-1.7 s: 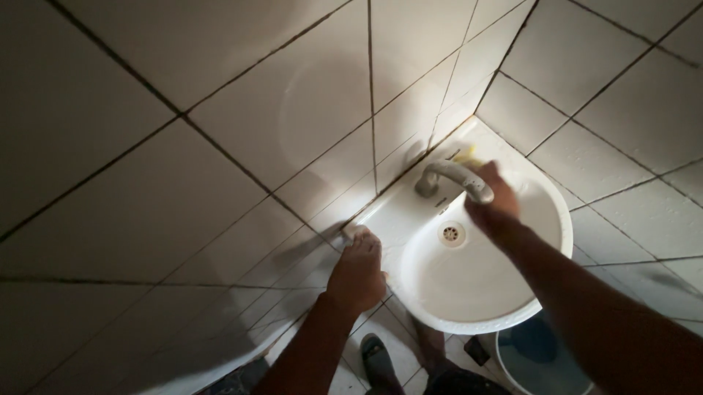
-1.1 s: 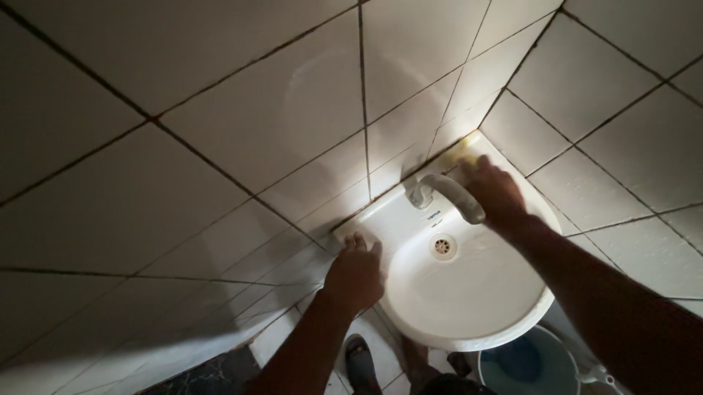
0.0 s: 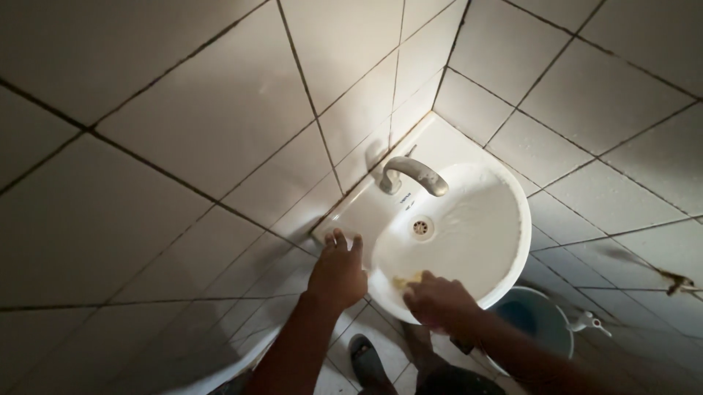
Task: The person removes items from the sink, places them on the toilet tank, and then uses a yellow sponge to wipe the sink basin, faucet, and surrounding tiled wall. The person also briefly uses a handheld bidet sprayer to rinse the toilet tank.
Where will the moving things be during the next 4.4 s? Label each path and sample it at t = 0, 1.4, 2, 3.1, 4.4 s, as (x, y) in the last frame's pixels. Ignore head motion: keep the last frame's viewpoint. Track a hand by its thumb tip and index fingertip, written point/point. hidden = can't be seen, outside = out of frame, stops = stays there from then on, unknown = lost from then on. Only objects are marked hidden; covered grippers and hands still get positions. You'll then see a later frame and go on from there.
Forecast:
yellow sponge: (406, 282) (485, 245) (419, 288) (464, 284) outside
left hand: (364, 272)/(357, 235) (363, 278)/(355, 241) (367, 285)/(357, 254) (362, 270)/(369, 243) unknown
right hand: (418, 305)/(416, 296) (492, 252)/(485, 251) (428, 295)/(432, 292) (471, 292)/(469, 279) (57, 126)/outside

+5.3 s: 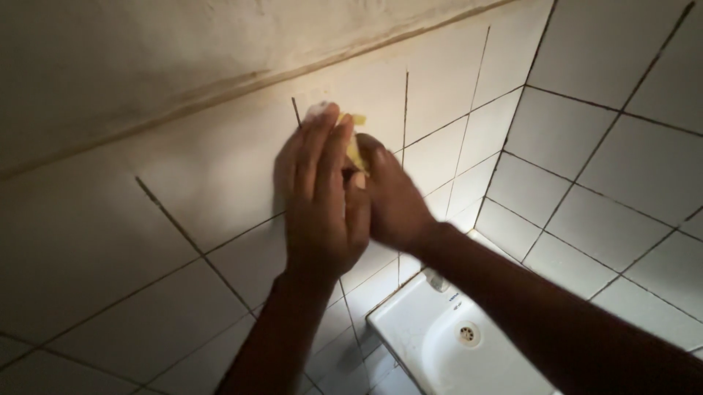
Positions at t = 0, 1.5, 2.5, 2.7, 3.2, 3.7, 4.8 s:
yellow sponge: (354, 139) (428, 98) (518, 104) (476, 126) (462, 140) (444, 222) (471, 216)
left hand: (349, 173)/(346, 123) (375, 178)/(389, 120) (372, 170)/(395, 116) (376, 168)/(394, 117) (372, 173)/(393, 123) (361, 191)/(391, 139) (359, 194)/(393, 143)
right hand: (341, 154)/(344, 142) (431, 131)/(426, 103) (521, 121)/(521, 98) (470, 150)/(456, 149) (461, 169)/(462, 158) (458, 212)/(448, 213) (489, 217)/(478, 215)

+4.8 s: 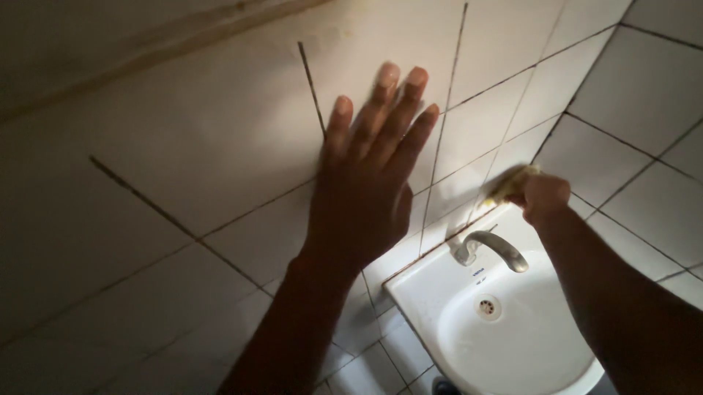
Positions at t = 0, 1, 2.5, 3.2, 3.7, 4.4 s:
yellow sponge: (511, 185) hidden (389, 275) (404, 222) (459, 170) (460, 206)
left hand: (386, 169)/(436, 107) (391, 158)/(435, 121) (370, 213)/(407, 183) (371, 205)/(395, 155) (372, 213)/(402, 157) (382, 205)/(408, 150)
right hand: (533, 189)/(519, 185) (496, 170)/(473, 185) (380, 285)/(382, 271) (393, 241)/(411, 220) (438, 195)/(438, 180) (447, 216)/(433, 214)

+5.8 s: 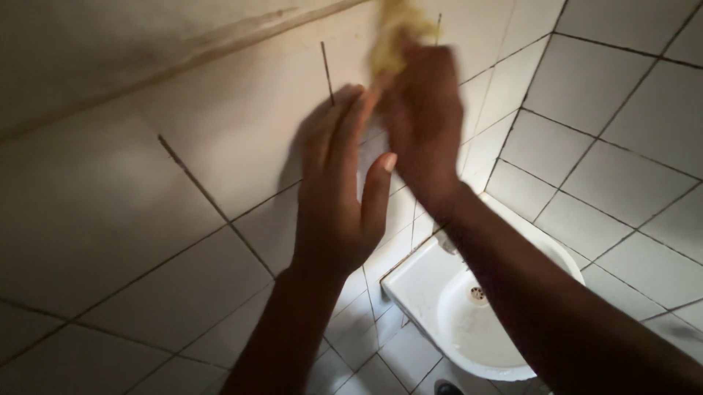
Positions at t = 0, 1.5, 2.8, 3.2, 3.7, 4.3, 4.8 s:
yellow sponge: (395, 38) (196, 188) (414, 236) (353, 304) (349, 244) (347, 311) (363, 169)
left hand: (380, 156)/(369, 101) (317, 208)/(318, 173) (315, 202)/(338, 173) (314, 210)/(336, 186) (318, 210)/(342, 183) (321, 207)/(345, 183) (346, 194)/(359, 166)
right hand: (401, 80)/(406, 40) (295, 171)/(280, 169) (420, 229)/(411, 230) (347, 319)/(342, 306) (350, 257)/(348, 253) (339, 315)/(338, 312) (366, 192)/(379, 173)

